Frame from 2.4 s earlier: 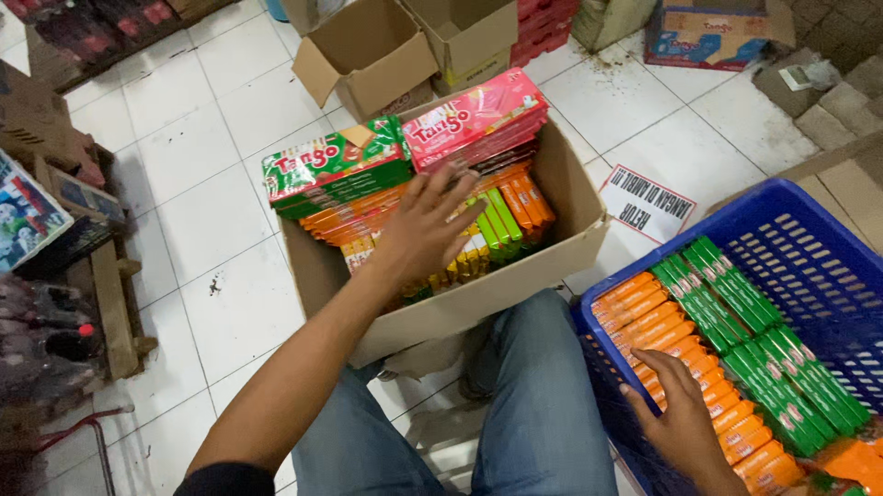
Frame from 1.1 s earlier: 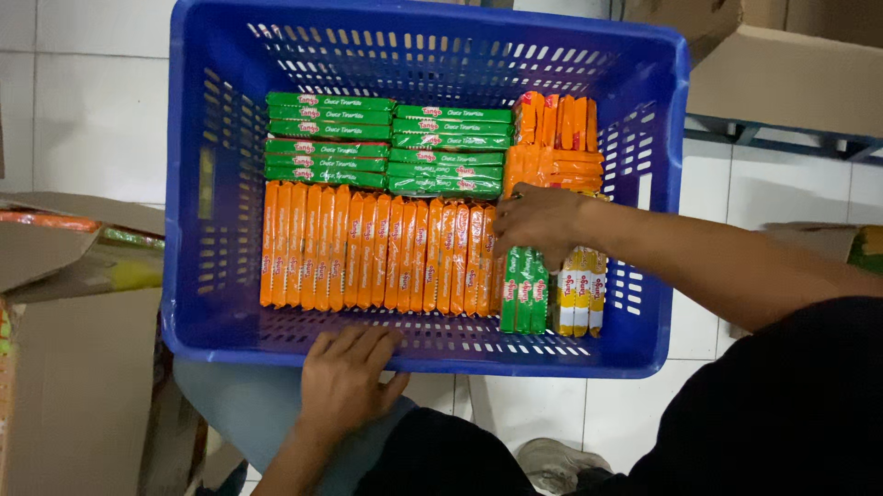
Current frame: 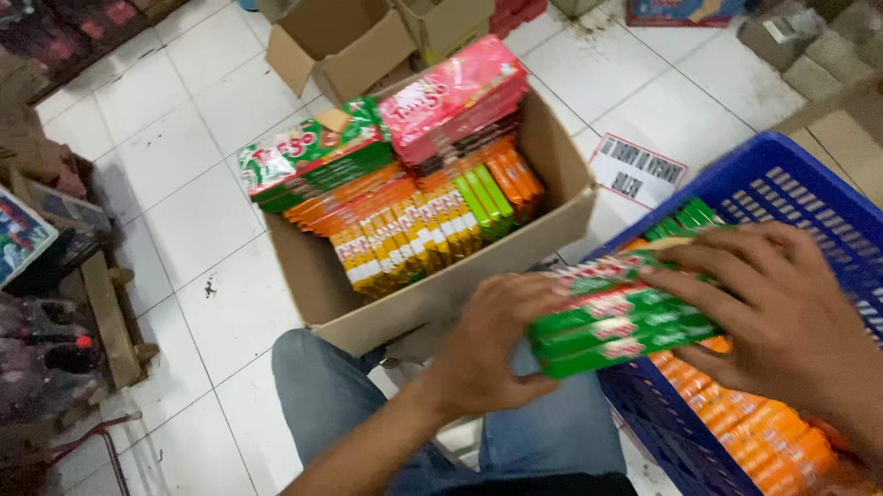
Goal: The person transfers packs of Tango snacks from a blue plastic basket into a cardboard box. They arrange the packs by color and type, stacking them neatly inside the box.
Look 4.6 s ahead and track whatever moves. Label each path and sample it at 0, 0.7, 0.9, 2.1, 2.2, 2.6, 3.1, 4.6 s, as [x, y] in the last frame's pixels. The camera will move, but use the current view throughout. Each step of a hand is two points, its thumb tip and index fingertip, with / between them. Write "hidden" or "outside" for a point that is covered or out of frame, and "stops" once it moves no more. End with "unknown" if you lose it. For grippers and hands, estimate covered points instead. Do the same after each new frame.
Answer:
stack of green Tango wafer packs: [621, 314] [457, 193] [490, 192] [514, 229] [515, 229] [524, 238] [525, 247] [504, 224]
left hand: [567, 377]/[567, 302] [443, 232]/[424, 198] [472, 241]/[452, 208] [489, 261]/[506, 249] [489, 259]/[505, 249] [490, 273]/[509, 265] [485, 273]/[516, 266] [460, 250]/[484, 221]
right hand: [660, 345]/[642, 276] [590, 201]/[595, 180] [590, 221]/[603, 197] [581, 228]/[604, 201] [582, 229]/[604, 202] [581, 227]/[602, 200] [577, 225]/[601, 197] [570, 178]/[570, 188]

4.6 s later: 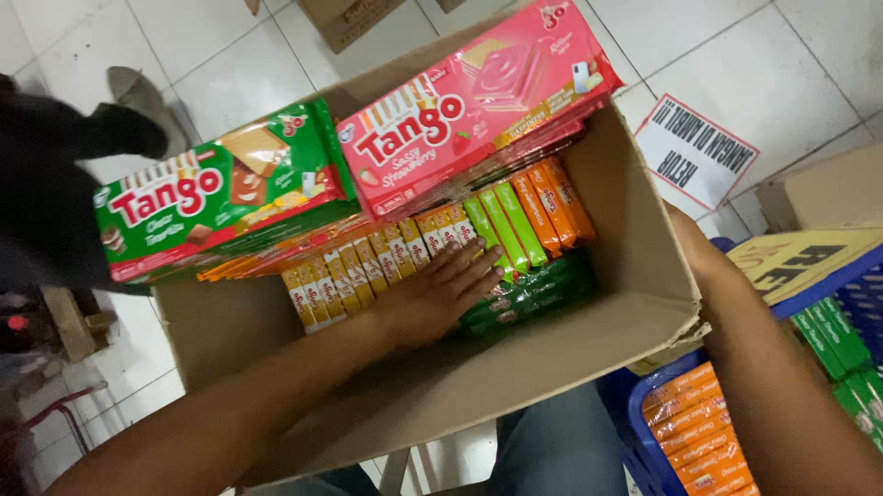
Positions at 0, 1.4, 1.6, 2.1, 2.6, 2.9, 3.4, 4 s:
stack of green Tango wafer packs: [223, 190] [296, 301] [403, 352] [515, 326] [536, 304] [549, 295] [557, 291] [535, 304]
left hand: [460, 315]/[497, 280] [256, 396]/[288, 212] [383, 432]/[410, 271] [525, 328]/[526, 299] [529, 307]/[520, 286] [525, 349]/[557, 309] [538, 335]/[583, 303] [498, 241]/[500, 191]
right hand: [629, 210]/[623, 220] [666, 204]/[676, 201] [653, 207]/[659, 201] [654, 210]/[649, 196] [650, 211]/[652, 205] [642, 219]/[647, 203] [652, 219]/[656, 207] [630, 197]/[627, 184]

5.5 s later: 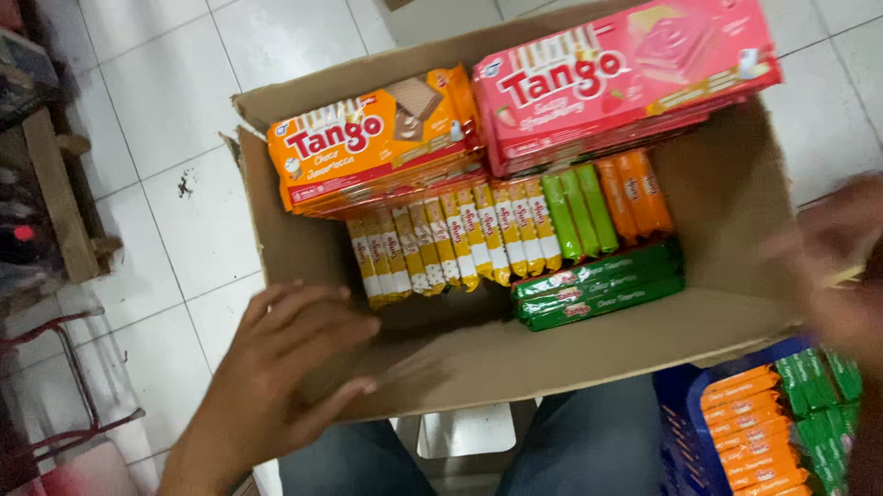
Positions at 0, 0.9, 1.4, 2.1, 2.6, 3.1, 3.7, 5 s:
stack of green Tango wafer packs: hidden hidden [444, 264] [444, 264] hidden hidden [531, 293] [442, 319]
stack of green Tango wafer packs: [597, 287] [550, 303] [416, 340] [389, 331] stops
left hand: [383, 386]/[384, 334] [245, 315]/[270, 257] [298, 289]/[317, 257] [292, 285]/[309, 252] [327, 324]/[339, 304] [336, 337]/[346, 326] [334, 337]/[343, 325] [314, 303]/[321, 273]
right hand: [765, 246]/[761, 204] [588, 331]/[546, 307] [448, 383]/[386, 314] [416, 340]/[368, 307] [528, 312]/[495, 314] [560, 304]/[522, 303] [575, 319]/[568, 315] [469, 344]/[439, 307]

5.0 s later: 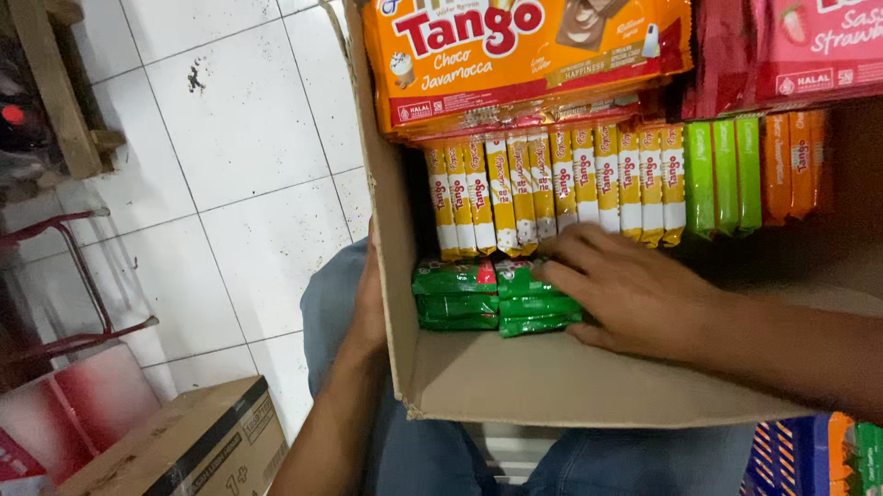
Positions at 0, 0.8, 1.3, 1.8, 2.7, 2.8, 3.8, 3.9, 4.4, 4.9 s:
stack of orange Tango wafer packs: [527, 52] [531, 41] [504, 111] [749, 325] [636, 284] [637, 283] [636, 314] stops
stack of pink Tango wafer packs: [807, 48] [807, 48] [807, 48] [807, 48] [807, 48] [807, 48] [807, 48] [807, 48] hidden outside
left hand: [375, 255]/[382, 218] [369, 248]/[392, 191] [370, 249]/[386, 198] [368, 240]/[391, 205] [368, 254]/[380, 256] [369, 254]/[380, 255] [363, 274]/[372, 272] [362, 269]/[372, 264] [328, 380]/[245, 288] outside
right hand: [573, 335]/[542, 286] [459, 157]/[383, 70] [428, 199]/[402, 175] [795, 421]/[752, 243] [662, 322]/[638, 254] [663, 311]/[669, 253] [726, 267]/[745, 245] [782, 226]/[791, 113] unknown

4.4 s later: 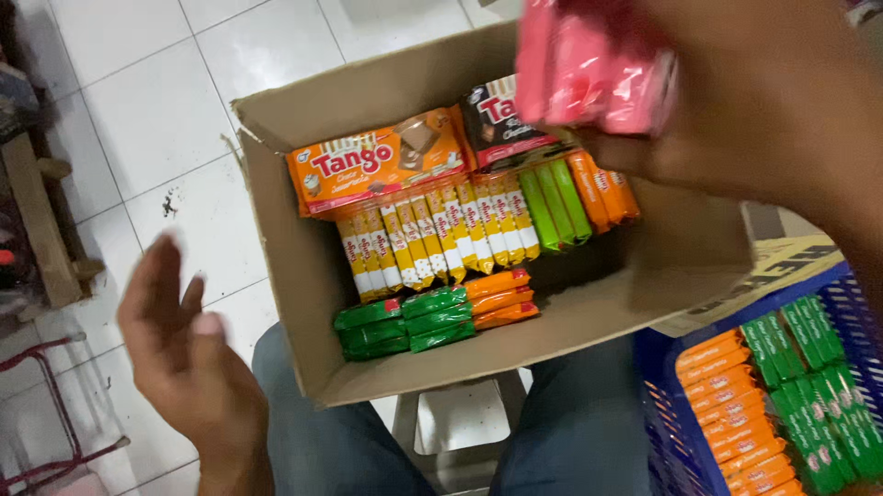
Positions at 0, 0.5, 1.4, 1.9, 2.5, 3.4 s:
stack of pink Tango wafer packs: [596, 69] [692, 217] [568, 298] [564, 296] [597, 262] [597, 262]
stack of black Tango wafer packs: [513, 124] [513, 124] [513, 124] [513, 124] [540, 98] [625, 200]
left hand: [233, 324]/[179, 272] [683, 295]/[681, 180] [534, 313]/[615, 276] [562, 302]/[606, 289] [615, 132]/[629, 51] [675, 212]/[644, 154]
right hand: [565, 161]/[564, 36] [636, 297]/[746, 176] [719, 248]/[736, 205] [728, 239]/[734, 202] [775, 256]/[749, 209] [767, 252]/[742, 207]

